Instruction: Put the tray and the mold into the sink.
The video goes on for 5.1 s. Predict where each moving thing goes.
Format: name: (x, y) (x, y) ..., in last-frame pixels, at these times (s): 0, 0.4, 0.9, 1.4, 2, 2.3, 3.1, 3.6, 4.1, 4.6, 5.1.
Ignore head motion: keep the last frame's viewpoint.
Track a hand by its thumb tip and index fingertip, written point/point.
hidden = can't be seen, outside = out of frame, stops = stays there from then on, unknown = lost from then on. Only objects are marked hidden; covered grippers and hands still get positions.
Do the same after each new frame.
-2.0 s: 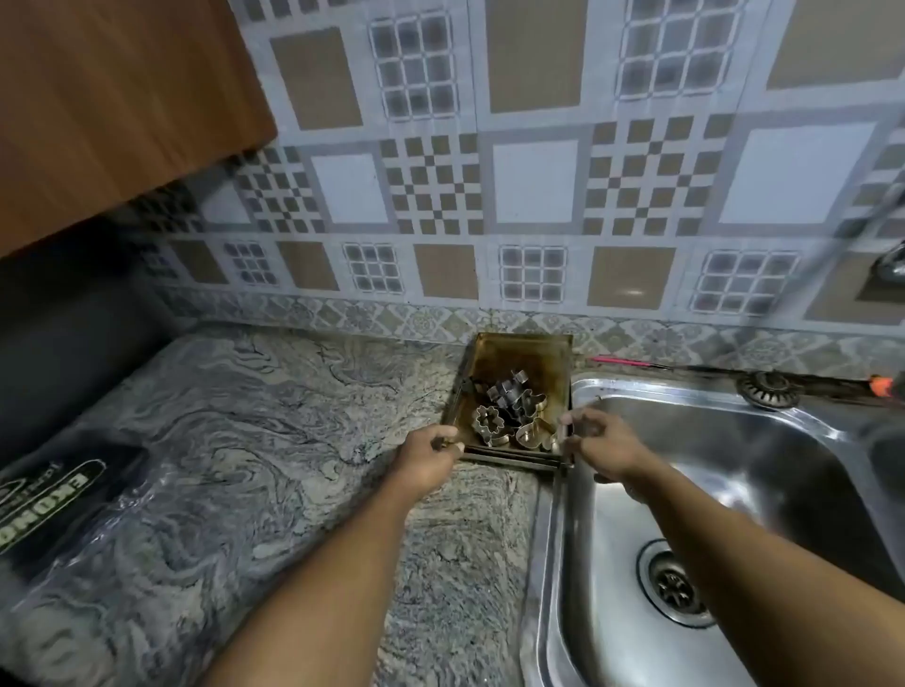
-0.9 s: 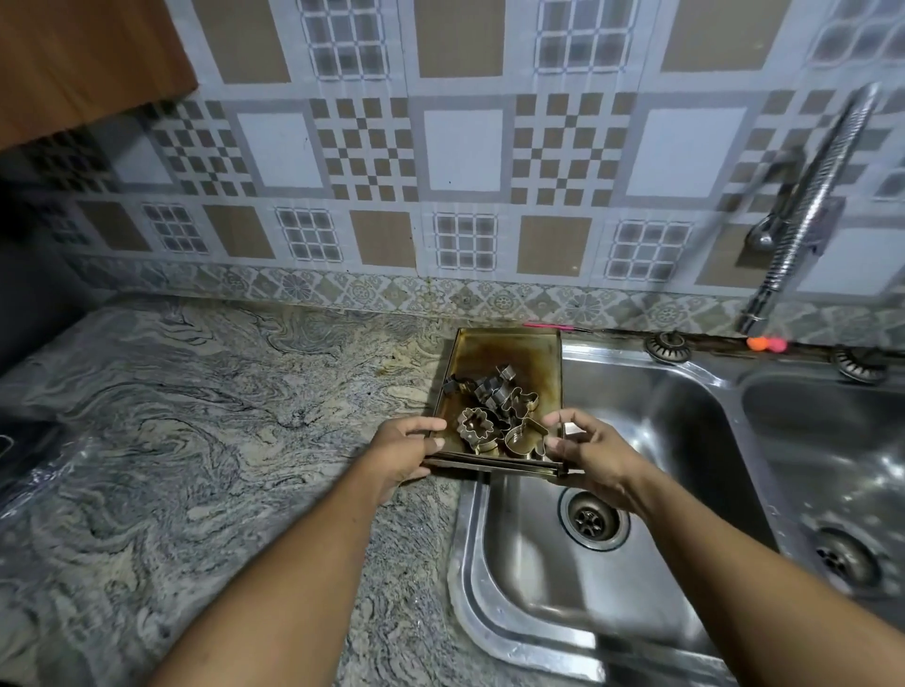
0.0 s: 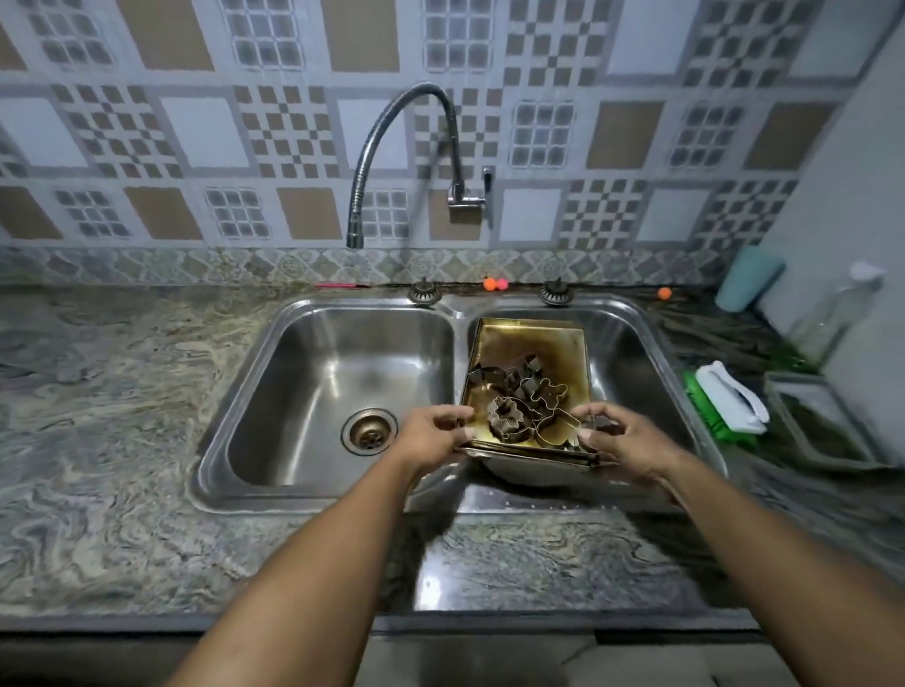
stained metal baking tray: (529, 385) (574, 372) (573, 398) (568, 401) (568, 404) (570, 402) (575, 406) (579, 392) (538, 371) (526, 385) (529, 366)
bunch of metal cookie molds: (523, 404) (566, 393) (569, 417) (562, 425) (562, 428) (565, 424) (570, 430) (572, 418) (529, 402) (510, 426) (503, 423)
left hand: (470, 438)/(475, 416) (520, 417)/(523, 400) (535, 436)/(535, 420) (543, 447)/(534, 430) (555, 446)/(536, 438) (546, 440)/(539, 432) (556, 448)/(548, 437) (548, 432)/(537, 421) (508, 388)/(486, 379) (488, 390)/(482, 379) (490, 387)/(489, 376)
right hand: (580, 438)/(571, 418) (619, 421)/(610, 402) (618, 433)/(606, 417) (596, 426)/(593, 420) (603, 430)/(600, 432) (610, 424)/(608, 427) (624, 440)/(623, 424) (622, 419)/(625, 408) (562, 388)/(550, 373) (558, 406)/(545, 390) (560, 395)/(547, 382)

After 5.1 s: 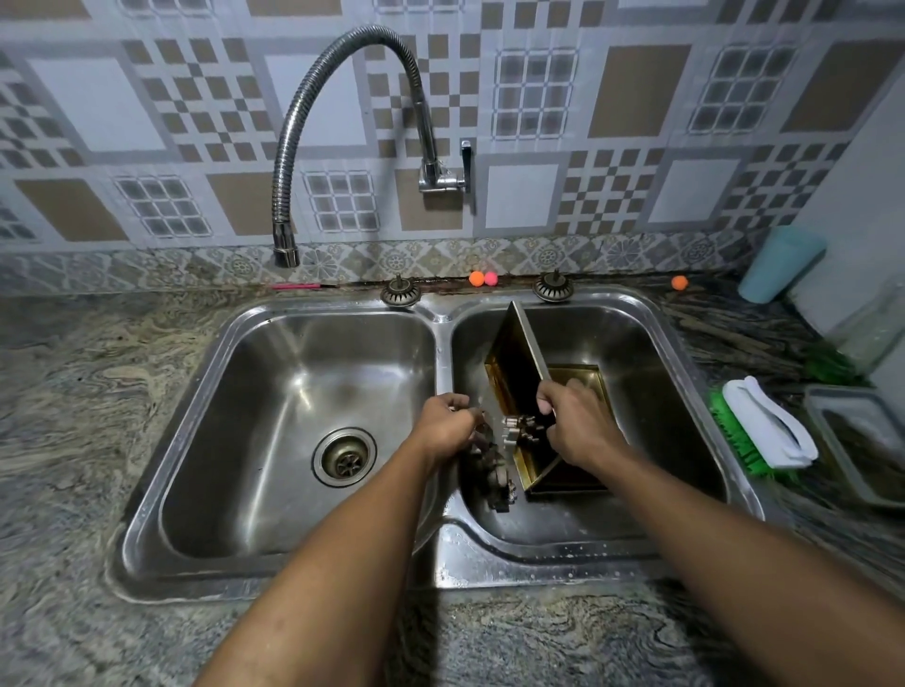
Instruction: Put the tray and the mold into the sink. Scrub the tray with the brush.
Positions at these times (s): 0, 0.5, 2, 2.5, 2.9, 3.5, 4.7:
stained metal baking tray: (523, 394) (514, 388) (632, 372) (675, 381) (654, 370) (553, 355) (492, 369)
bunch of metal cookie molds: (493, 458) (493, 463) (518, 475) stops
white scrub brush with green bristles: (762, 425) (762, 425) (791, 405) (873, 442) (843, 374) (579, 314) (563, 390)
left hand: (477, 420)/(475, 405) (481, 429)/(479, 417) (577, 372)/(587, 381) (615, 375)/(629, 381) (592, 366)/(605, 370) (488, 342)/(502, 354) (430, 363)/(428, 340)
right hand: (561, 429)/(546, 417) (560, 427)/(545, 413) (803, 380)/(801, 367) (889, 417)/(891, 405) (864, 343)/(865, 334) (592, 282)/(592, 267) (577, 364)/(577, 346)

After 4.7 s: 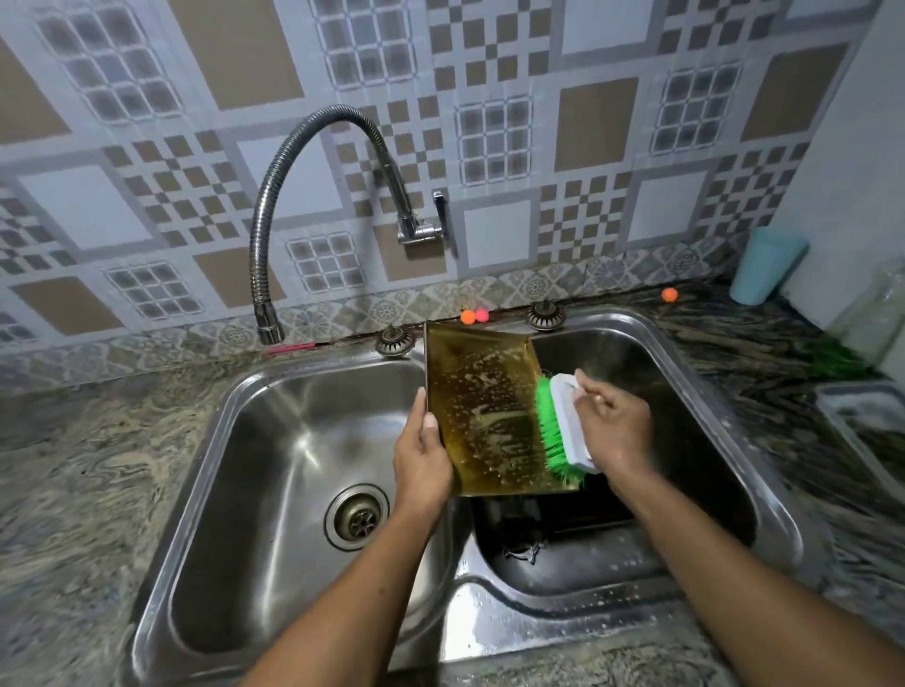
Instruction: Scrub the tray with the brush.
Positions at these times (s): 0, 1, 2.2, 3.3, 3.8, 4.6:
stained metal baking tray: (492, 412) (587, 392) (565, 422) (636, 407) (605, 418) (541, 395)
white scrub brush with green bristles: (567, 424) hidden (701, 389) (878, 380) (559, 330) (549, 404)
left hand: (428, 414)/(424, 390) (517, 421)/(512, 399) (568, 452)/(525, 384) (625, 423)/(590, 357) (554, 404)/(533, 358) (512, 398)/(497, 363)
right hand: (577, 396)/(575, 377) (615, 339)/(635, 379) (679, 361)/(680, 352) (898, 342)/(885, 328) (579, 302)/(569, 288) (571, 377)/(561, 363)

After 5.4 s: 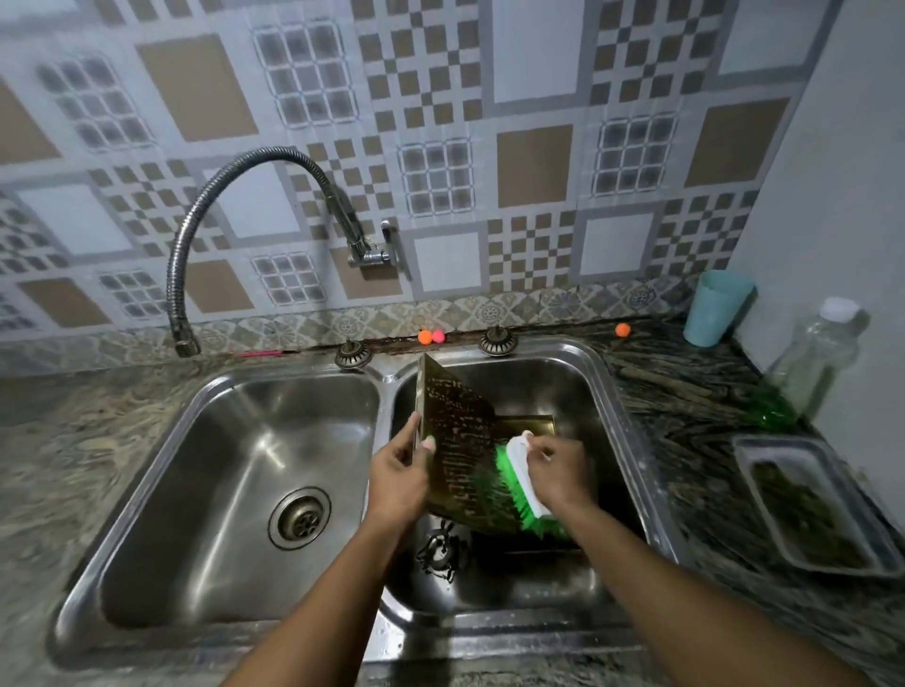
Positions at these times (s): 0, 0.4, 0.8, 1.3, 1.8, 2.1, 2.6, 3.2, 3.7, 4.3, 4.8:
stained metal baking tray: (464, 446) (398, 414) (260, 434) (274, 449) (295, 460) (297, 494) (310, 509) stops
white scrub brush with green bristles: (526, 482) (464, 384) (313, 426) (282, 496) (330, 478) (341, 440) (322, 478) (484, 442) (536, 488) (555, 458) (564, 477)
left hand: (430, 442)/(418, 414) (352, 404)/(348, 378) (233, 432)/(247, 393) (245, 481)/(241, 469) (211, 484)/(218, 462) (213, 515)/(223, 491) (253, 514)/(263, 497) (430, 470)/(438, 463) (476, 502)/(482, 492) (480, 497)/(481, 475) (486, 506)/(487, 491)
right hand: (528, 443)/(521, 443) (468, 354)/(454, 333) (311, 400)/(304, 382) (272, 439)/(273, 460) (312, 431)/(315, 453) (320, 449)/(332, 446) (320, 474)/(321, 463) (487, 425)/(478, 416) (537, 475)/(530, 466) (555, 443)/(546, 435) (560, 459)/(553, 450)

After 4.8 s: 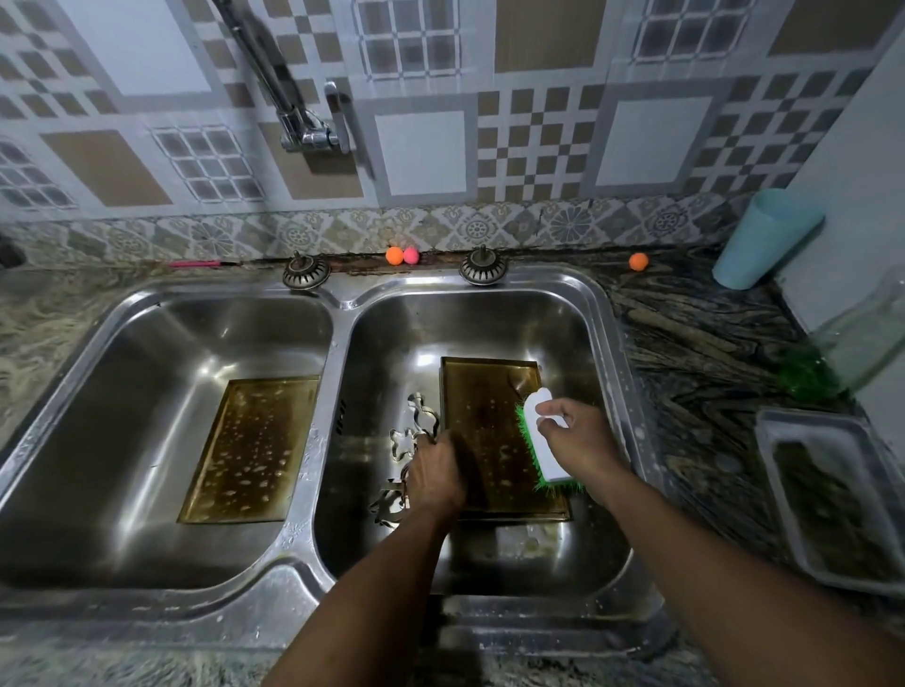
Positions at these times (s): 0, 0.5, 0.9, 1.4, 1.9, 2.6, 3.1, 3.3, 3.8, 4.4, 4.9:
stained metal baking tray: (502, 438) (503, 433) (504, 427) (508, 424) (500, 383) (609, 398) (611, 420) (610, 420) (546, 403) (376, 374) (344, 367)
white scrub brush with green bristles: (544, 439) (543, 446) (537, 441) (542, 441) (584, 392) (835, 468) (818, 493) (819, 490) (654, 348) (331, 358) (324, 414)
left hand: (451, 461)/(454, 442) (456, 473)/(457, 431) (449, 465)/(459, 430) (465, 443)/(466, 408) (443, 396)/(438, 349) (533, 390)/(537, 341) (527, 408)/(538, 356) (525, 412)/(532, 359) (453, 395)/(456, 344) (299, 390)/(301, 337) (282, 396)/(285, 346)
right hand: (542, 418)/(535, 406) (539, 427)/(533, 414) (534, 421)/(529, 408) (538, 421)/(532, 409) (592, 364)/(581, 340) (865, 435)/(856, 412) (838, 468)/(831, 442) (839, 462)/(831, 436) (697, 298)/(679, 290) (348, 327)/(348, 304) (349, 391)/(351, 368)

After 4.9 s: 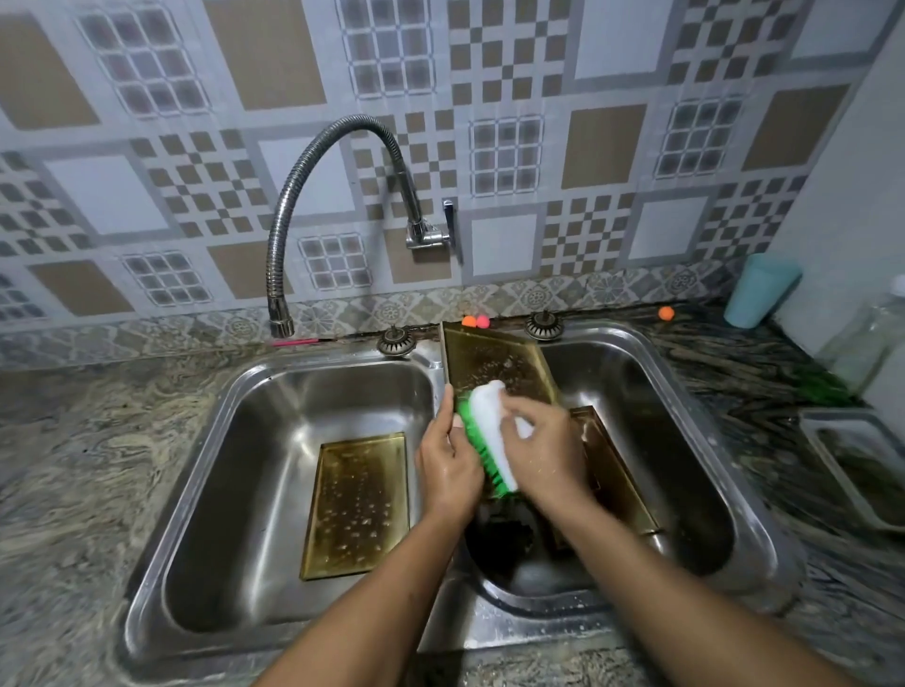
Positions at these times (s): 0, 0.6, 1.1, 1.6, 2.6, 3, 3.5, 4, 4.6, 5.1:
stained metal baking tray: (505, 397) (482, 414) (502, 417) (594, 429) (629, 413) (667, 403) (673, 408) (654, 398) (552, 389) (515, 382)
white scrub brush with green bristles: (489, 436) (463, 455) (591, 402) (673, 422) (680, 391) (868, 419) (866, 464) (783, 384) (516, 346) (520, 421)
left hand: (452, 426)/(449, 387) (427, 429)/(421, 397) (433, 426)/(427, 398) (527, 452)/(529, 427) (614, 427)/(587, 376) (661, 421)/(638, 372) (669, 426)/(643, 381) (643, 413)/(620, 367) (521, 385)/(496, 352) (488, 406)/(473, 372)
right hand: (511, 414)/(504, 399) (479, 437)/(473, 418) (612, 383)/(610, 366) (628, 358)/(654, 390) (685, 364)/(674, 347) (886, 389)/(875, 376) (869, 436)/(861, 422) (809, 353)/(796, 346) (540, 317)/(529, 297) (540, 397)/(528, 379)

